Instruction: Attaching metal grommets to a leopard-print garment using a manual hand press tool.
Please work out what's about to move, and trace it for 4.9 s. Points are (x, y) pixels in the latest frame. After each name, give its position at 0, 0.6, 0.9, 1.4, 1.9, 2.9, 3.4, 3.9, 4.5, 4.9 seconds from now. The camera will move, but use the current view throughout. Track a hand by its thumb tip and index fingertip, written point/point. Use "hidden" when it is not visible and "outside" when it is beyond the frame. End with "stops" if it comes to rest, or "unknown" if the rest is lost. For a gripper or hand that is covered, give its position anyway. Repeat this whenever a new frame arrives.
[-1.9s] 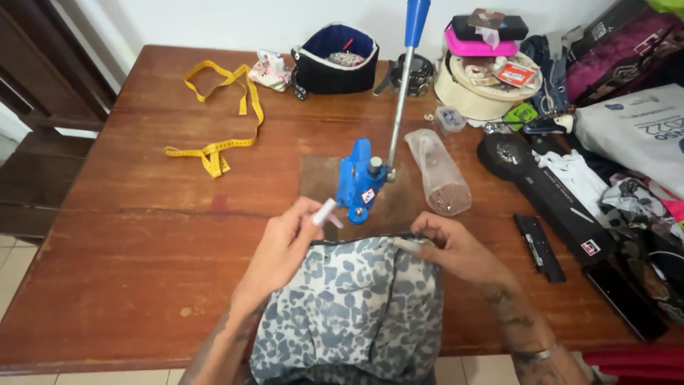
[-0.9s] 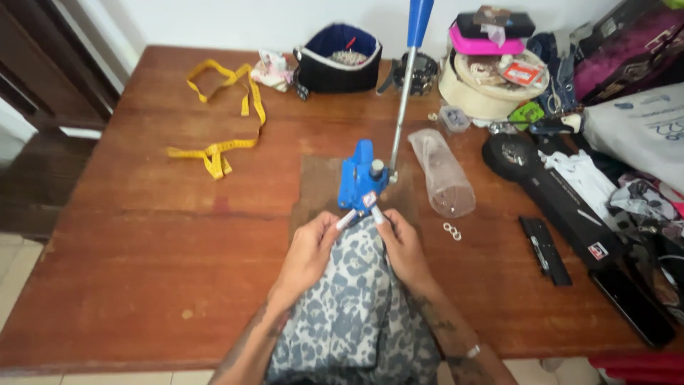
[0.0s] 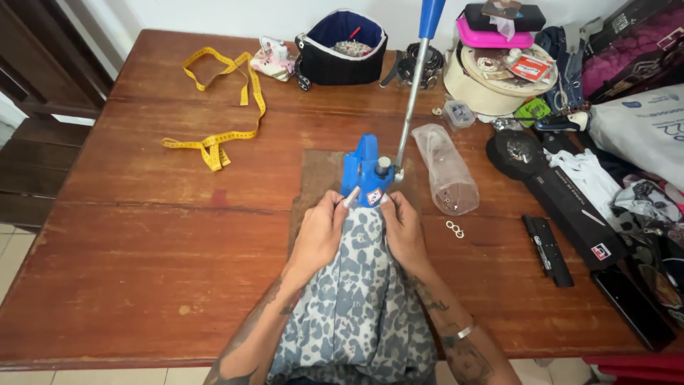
leopard-print garment: (356, 299) (355, 298) (357, 296) (358, 297) (357, 296) (353, 300) (354, 300) (350, 304) (337, 301) (356, 300)
metal press lever with blue grip: (418, 71) (418, 71) (418, 71) (418, 71) (418, 71) (418, 71) (418, 71) (428, 214) (391, 280) (424, 124)
left hand: (344, 202)/(343, 213) (344, 203)/(344, 213) (343, 202)/(343, 212) (346, 207)/(344, 216) (347, 211)/(346, 196) (335, 225)/(366, 222) (322, 233)/(362, 218) (325, 233)/(362, 221) (331, 233)/(364, 222) (324, 234)/(364, 220)
right hand: (388, 199)/(384, 212) (377, 204)/(378, 208) (379, 201)/(378, 207) (380, 203)/(381, 208) (375, 204)/(377, 211) (383, 213)/(386, 205) (452, 23)/outside (428, 207)/(418, 259) (367, 358)/(379, 363) outside/(459, 62)

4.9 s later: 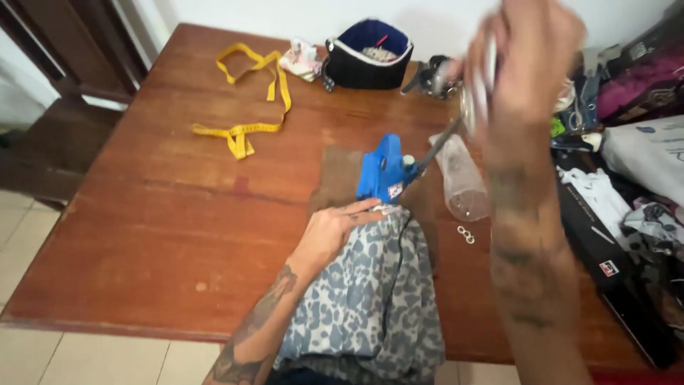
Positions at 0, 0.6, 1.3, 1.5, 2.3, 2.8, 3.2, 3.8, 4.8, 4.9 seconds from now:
leopard-print garment: (369, 294) (370, 291) (363, 284) (362, 281) (366, 307) (375, 311) (376, 312) (371, 315) (364, 316) (364, 311)
metal press lever with blue grip: (457, 120) (449, 76) stops
left hand: (342, 228)/(381, 217) (354, 209)/(373, 212) (348, 182)/(334, 168) (339, 180)/(328, 164) (345, 254)/(343, 264) (347, 258)/(347, 269) (348, 258)/(346, 272) (349, 259)/(345, 271) (348, 252)/(347, 266) (350, 248)/(349, 262)
right hand: (509, 6)/(495, 65) (460, 121)/(469, 114) (420, 207)/(415, 212) (413, 207)/(412, 206) (391, 260)/(392, 250) (466, 202)/(468, 201) (468, 204)/(468, 198) (400, 212)/(403, 204) (404, 230)/(401, 219) (398, 251)/(390, 244)

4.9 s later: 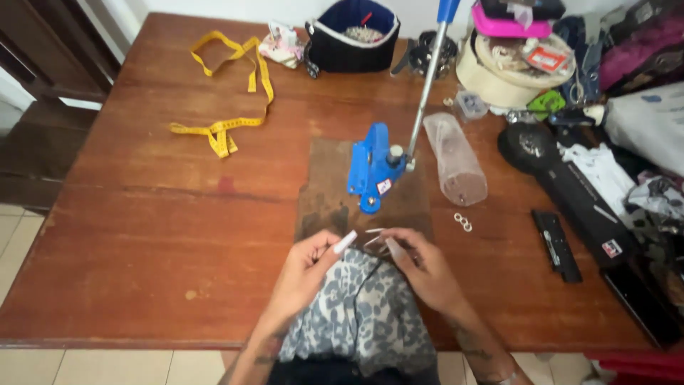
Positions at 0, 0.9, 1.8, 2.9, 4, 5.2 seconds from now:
leopard-print garment: (358, 310) (361, 295) (361, 289) (356, 291) (350, 297) (355, 296)
metal press lever with blue grip: (434, 59) (434, 59) (434, 59) (434, 59) (420, 249) (434, 56)
left hand: (341, 247)/(340, 261) (340, 208)/(342, 217) (346, 192)/(340, 201) (344, 218)/(377, 212) (330, 226)/(374, 211) (332, 226)/(373, 211)
right hand: (391, 246)/(383, 238) (388, 221)/(383, 219) (386, 199)/(386, 203) (382, 203)/(376, 206) (447, 290)/(423, 295) outside

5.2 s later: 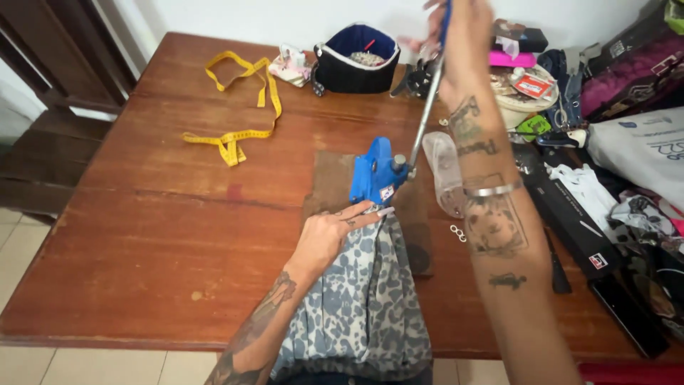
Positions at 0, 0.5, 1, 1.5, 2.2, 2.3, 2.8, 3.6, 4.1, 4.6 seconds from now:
leopard-print garment: (358, 299) (357, 291) (356, 292) (351, 302) (385, 304) (401, 292) (376, 180) (367, 191) (364, 215) (354, 224)
left hand: (337, 231)/(376, 218) (337, 199)/(354, 196) (340, 185)/(339, 173) (337, 229)/(333, 201) (334, 302)/(303, 300) (302, 309)/(290, 310) (211, 119)/(204, 109) (219, 53)/(225, 71) (219, 117)/(227, 133) (214, 185)/(226, 155)
right hand: outside/(435, 6) (402, 209)/(398, 210) (410, 207)/(404, 212) (406, 231)/(400, 231) (477, 217)/(472, 213) (518, 194)/(516, 188) outside (634, 86)/(629, 102) (611, 116)/(613, 128) (562, 208)/(563, 204)

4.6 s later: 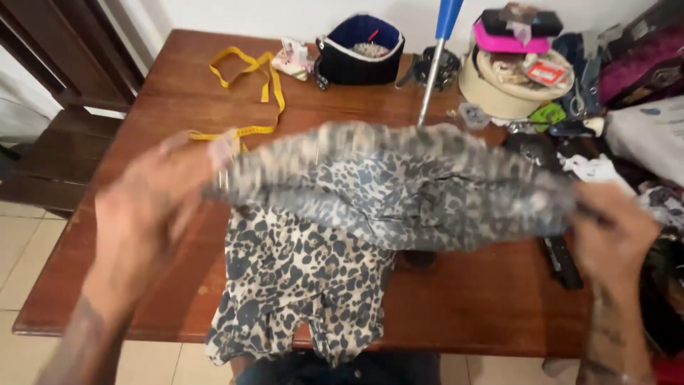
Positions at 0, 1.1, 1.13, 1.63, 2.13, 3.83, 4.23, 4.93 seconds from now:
leopard-print garment: (353, 219) (358, 259) (355, 259) (355, 259) (355, 259) (161, 33) (222, 200) (223, 210)
left hand: (207, 185)/(218, 155) (223, 331)/(262, 286) (264, 332)/(288, 290) (329, 361)/(332, 311) (254, 356)/(251, 310) outside (63, 161)/(53, 176) (116, 307)/(107, 299)
right hand: (569, 198)/(569, 193) (490, 340)/(491, 288) (473, 344)/(470, 296) (418, 357)/(425, 301) (445, 351)/(454, 297) (354, 39)/outside (294, 99)/(293, 108) (332, 257)/(322, 242)

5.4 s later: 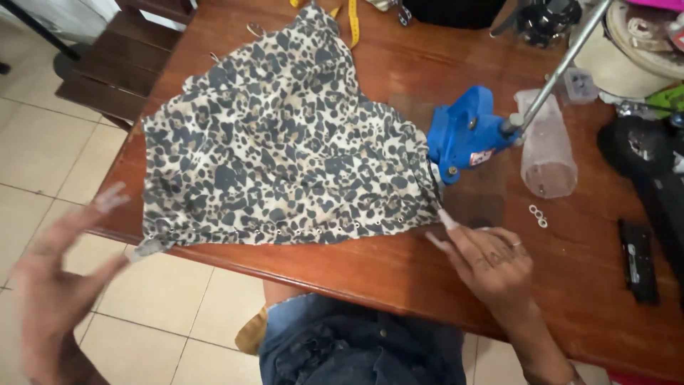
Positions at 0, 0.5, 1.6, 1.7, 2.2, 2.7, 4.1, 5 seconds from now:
leopard-print garment: (283, 150) (277, 132) (268, 118) (269, 123) (271, 71) (265, 4) (291, 146) (297, 167)
left hand: (132, 249)/(108, 207) (226, 174)/(234, 144) (279, 193)/(273, 166) (254, 165)/(255, 152) (6, 30)/(5, 2) outside (98, 224)/(109, 212) (118, 300)/(105, 275)
right hand: (440, 241)/(450, 229) (374, 178)/(373, 146) (359, 158)/(355, 158) (362, 140)/(365, 138) outside outside (478, 220)/(478, 210) (499, 248)/(496, 219)

